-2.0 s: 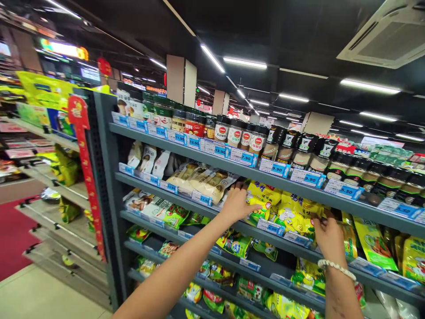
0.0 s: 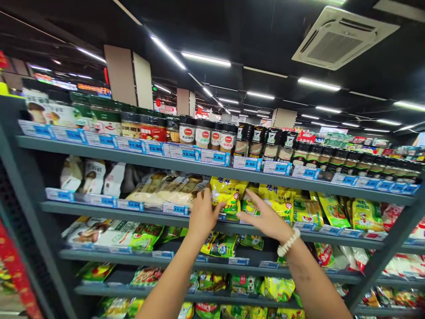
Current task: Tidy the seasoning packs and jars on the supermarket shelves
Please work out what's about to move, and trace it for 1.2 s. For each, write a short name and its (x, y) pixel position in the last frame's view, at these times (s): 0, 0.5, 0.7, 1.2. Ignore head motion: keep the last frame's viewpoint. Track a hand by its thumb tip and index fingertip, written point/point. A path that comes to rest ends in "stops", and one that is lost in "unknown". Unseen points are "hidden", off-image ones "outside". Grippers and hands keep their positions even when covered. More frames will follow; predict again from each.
left hand: (221, 203)/(209, 188) (237, 201)/(242, 199) (239, 198)/(242, 197) (263, 211)/(259, 213)
right hand: (238, 211)/(244, 194) (284, 200)/(291, 209) (296, 202)/(301, 210) (297, 203)/(298, 210)

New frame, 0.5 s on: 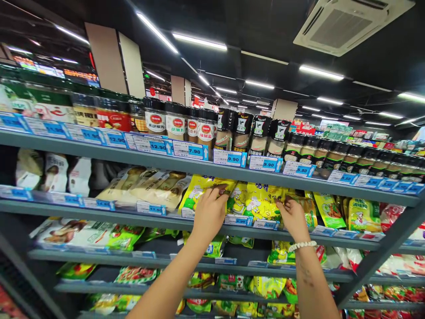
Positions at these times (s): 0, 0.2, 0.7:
medium yellow chicken seasoning pouch: (264, 202) (274, 203) (275, 203)
left hand: (222, 199)/(228, 197) (224, 196)/(229, 195) (251, 210)/(248, 212)
right hand: (275, 199)/(282, 208) (288, 202)/(293, 210) (289, 202)/(290, 209)

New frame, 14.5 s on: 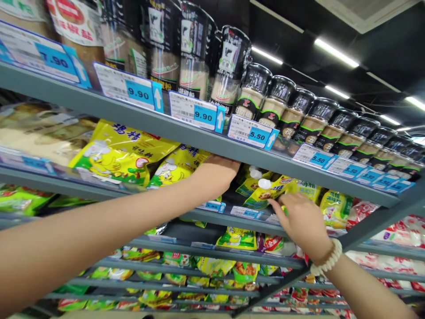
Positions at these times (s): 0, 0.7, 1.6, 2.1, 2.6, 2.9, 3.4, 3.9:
small yellow-green pouch with cartoon hen: hidden (246, 177) (231, 173) (220, 170) (207, 187) (247, 187) (255, 184) (249, 182)
right hand: (270, 198)/(279, 205) (245, 177)/(247, 173) unknown

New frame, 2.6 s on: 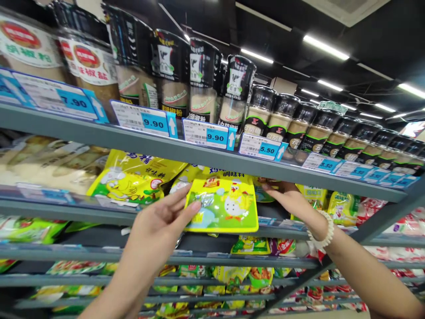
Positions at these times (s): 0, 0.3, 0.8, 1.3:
small yellow-green pouch with cartoon hen: (222, 203) (259, 198) (265, 192) (260, 193)
left hand: (207, 200)/(197, 190) (241, 195)/(237, 189) (246, 189)/(246, 188) (99, 184)/(79, 173)
right hand: (264, 184)/(262, 181) (275, 194)/(269, 182) (272, 199)/(273, 198) (249, 239)/(245, 224)

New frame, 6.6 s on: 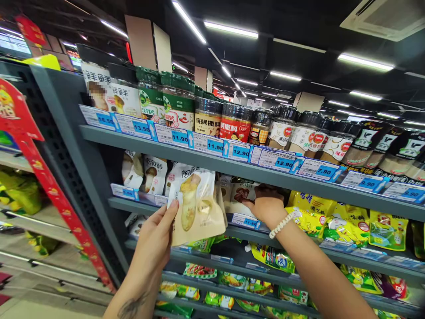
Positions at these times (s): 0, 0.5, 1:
beige mushroom seasoning pouch: (195, 204) (231, 200) hidden
left hand: (186, 203)/(185, 204) (226, 191)/(225, 197) unknown
right hand: (246, 201)/(256, 192) (265, 224)/(261, 206) (276, 216)/(265, 195)

